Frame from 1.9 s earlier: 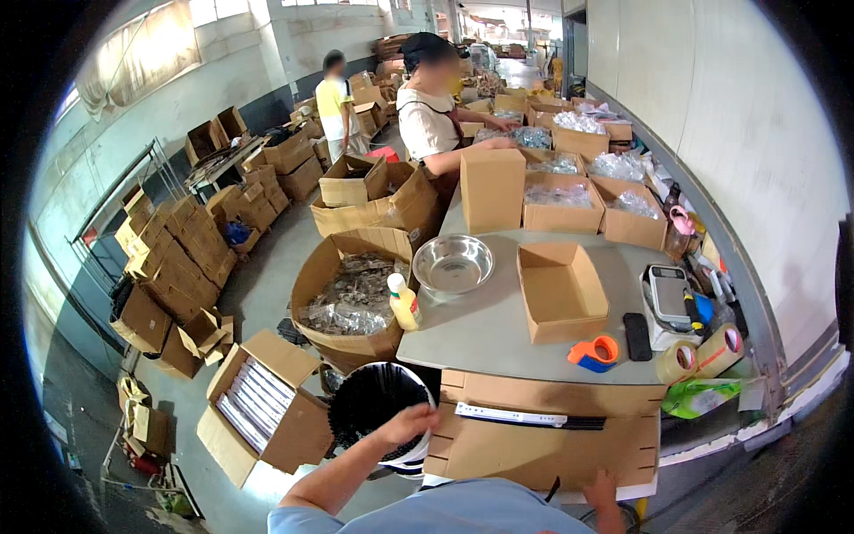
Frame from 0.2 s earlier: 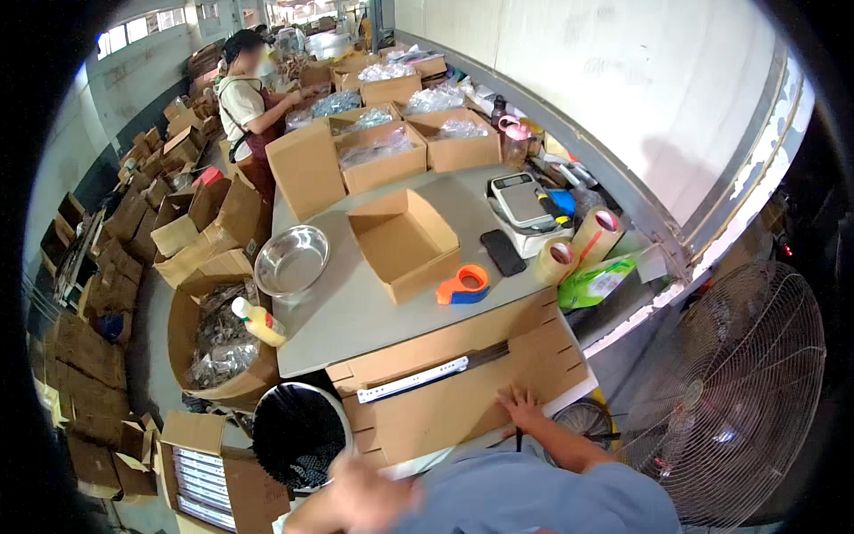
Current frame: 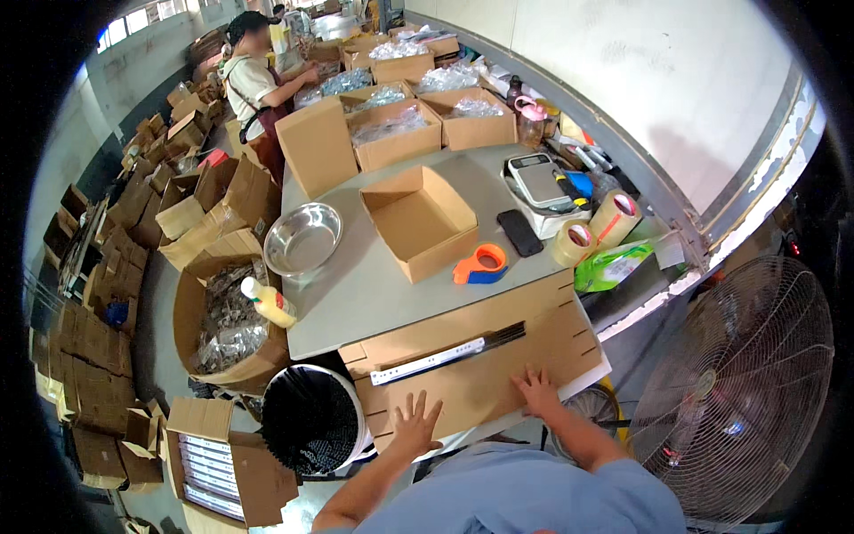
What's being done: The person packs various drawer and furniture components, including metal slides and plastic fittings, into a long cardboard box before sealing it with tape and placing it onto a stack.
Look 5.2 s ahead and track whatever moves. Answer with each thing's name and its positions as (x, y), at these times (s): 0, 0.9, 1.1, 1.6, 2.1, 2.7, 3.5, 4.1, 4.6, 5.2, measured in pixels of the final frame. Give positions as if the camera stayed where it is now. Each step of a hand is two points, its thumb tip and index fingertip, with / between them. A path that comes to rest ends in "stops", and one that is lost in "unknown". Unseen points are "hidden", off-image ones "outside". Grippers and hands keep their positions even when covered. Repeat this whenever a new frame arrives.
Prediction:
left hand: (440, 439)/(443, 401) (411, 391)/(404, 382) stops
right hand: (524, 415)/(513, 378) (517, 357)/(511, 345) stops

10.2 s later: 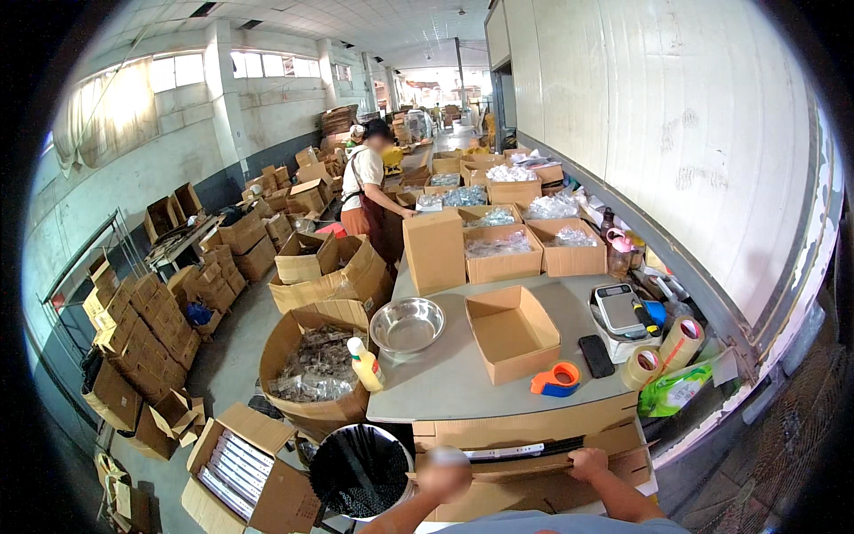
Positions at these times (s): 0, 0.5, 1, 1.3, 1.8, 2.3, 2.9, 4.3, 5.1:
bunch of bagged black and grey fittings: hidden hidden hidden hidden hidden hidden hidden (405, 325) (476, 317)
small bag of round black fittings: hidden hidden hidden hidden hidden hidden hidden (399, 345) (418, 321)
left hand: (468, 477)/(459, 469) (467, 480)/(458, 471) (468, 481)/(458, 474) (463, 482)/(459, 477) (461, 480)/(457, 478) (460, 490)/(456, 489) (463, 487)/(460, 481) (421, 359)/(416, 349) (427, 342)/(422, 329)
right hand: (571, 472)/(571, 462) (570, 470)/(570, 462) (571, 471)/(571, 463) (571, 474)/(571, 464) (571, 474)/(571, 465) (574, 476)/(573, 470) (569, 477)/(572, 465) (427, 351)/(413, 337) (486, 316)/(482, 302)

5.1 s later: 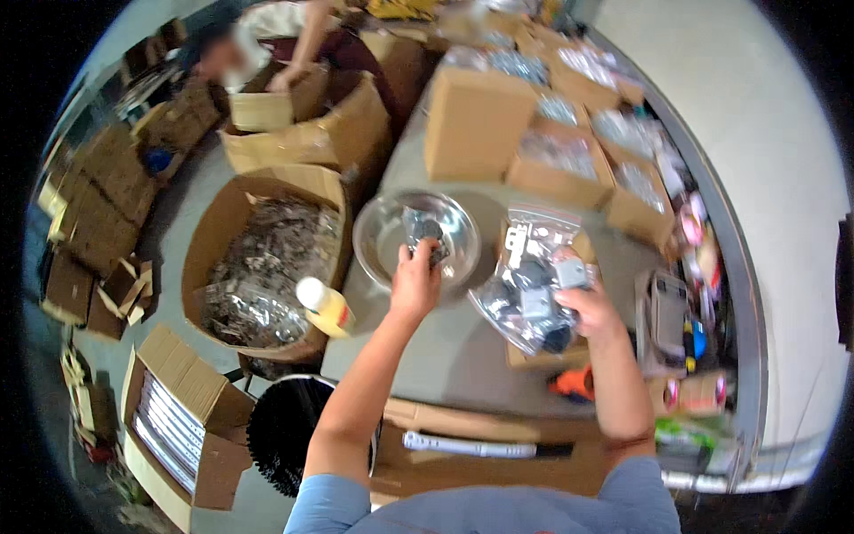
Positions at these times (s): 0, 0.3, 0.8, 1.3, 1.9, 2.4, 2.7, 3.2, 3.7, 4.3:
long cardboard box: (500, 454) (500, 454) (500, 454) (500, 454) (500, 454) (500, 454) (500, 454) (501, 442) (498, 432) (522, 446)
bunch of bagged black and grey fittings: (536, 287) (565, 454) (571, 476) (551, 450) (579, 456) (568, 454) (565, 456) (579, 455) stops
small bag of round black fittings: (426, 234) (454, 418) (486, 470) (525, 478) (553, 452) stops
bunch of thin black curved parts: hidden hidden hidden hidden hidden hidden hidden hidden (407, 267) (415, 239)
left hand: (433, 273)/(430, 251) (456, 450)/(452, 432) (482, 494)/(481, 479) (516, 497)/(519, 481) (551, 482)/(561, 451) (536, 479)/(553, 450) (489, 504)/(507, 485) (497, 490)/(496, 468) (507, 468)/(500, 444) (425, 253)/(396, 238)
right hand: (555, 297)/(548, 258) (575, 475)/(564, 449) (572, 487)/(568, 472) (574, 428)/(577, 433) (602, 447)/(604, 434) (585, 451)/(599, 433) (591, 447)/(607, 431) (503, 470)/(498, 457) (503, 491)/(492, 472) (500, 486)/(489, 476)

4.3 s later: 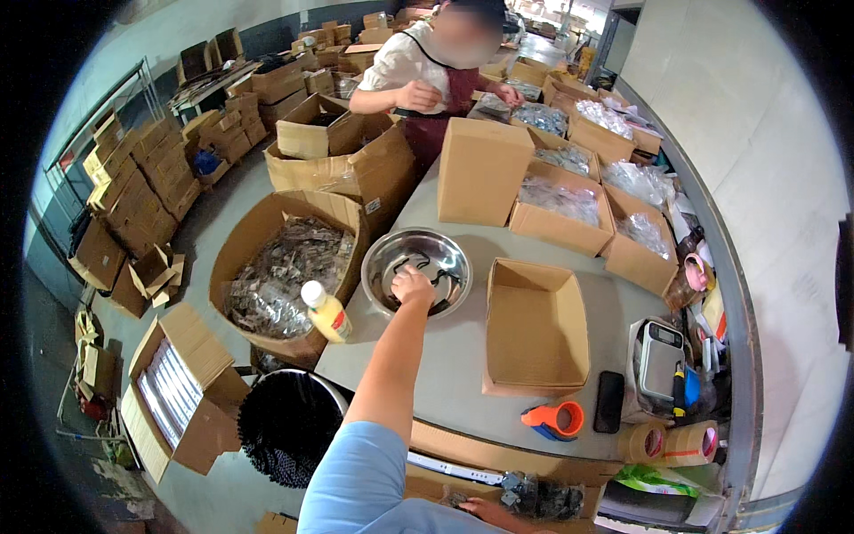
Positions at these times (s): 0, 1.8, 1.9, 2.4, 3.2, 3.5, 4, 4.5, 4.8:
long cardboard box: (500, 483) (488, 481) (480, 480) stops
bunch of thin black curved parts: (422, 272) (565, 498) (564, 499) (550, 497) stops
left hand: (429, 286)/(406, 270) (538, 504)/(557, 475) (539, 506)/(558, 475) (499, 510)/(526, 472) (503, 496)/(517, 476) (482, 518)/(505, 503) (519, 482)/(522, 470) (531, 484)/(530, 478) (519, 494)/(517, 488)
right hand: (468, 516)/(460, 505) (493, 530)/(501, 516) (499, 528)/(506, 514) (550, 509)/(555, 503) (571, 489)/(586, 481) (583, 475)/(585, 472) (577, 499)/(578, 495) (576, 487)/(583, 478) (575, 488)/(575, 482)

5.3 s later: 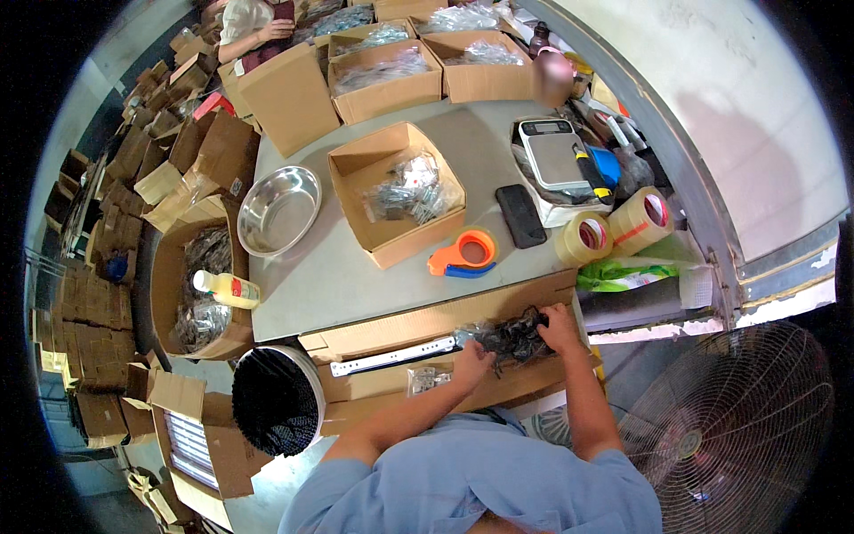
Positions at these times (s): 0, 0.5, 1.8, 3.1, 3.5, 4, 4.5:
long cardboard box: (448, 352) (448, 352) (437, 360) (427, 373) (428, 369) (431, 361) (431, 361)
shallow cardboard tray: (396, 192) (396, 192) (395, 169) (444, 302) (398, 217) (408, 174) (408, 174)
bunch of thin black curved parts: (515, 339) (517, 343) (473, 358) stops
bunch of clear bags of metal hardware: (410, 190) (410, 190) (391, 179) (394, 372) (394, 372) (395, 373) (414, 371)
left hand: (493, 355)/(480, 350) (493, 360)/(479, 347) (449, 401)/(455, 378) (442, 391)/(444, 380) (445, 405)/(444, 389) (458, 377)/(447, 342) (386, 386)/(360, 367)
right hand: (540, 327)/(542, 313) (543, 334)/(549, 330) (420, 234)/(411, 231) (503, 347)/(501, 328) (449, 276)/(460, 253) (418, 234)/(422, 233) (457, 369)/(444, 338)

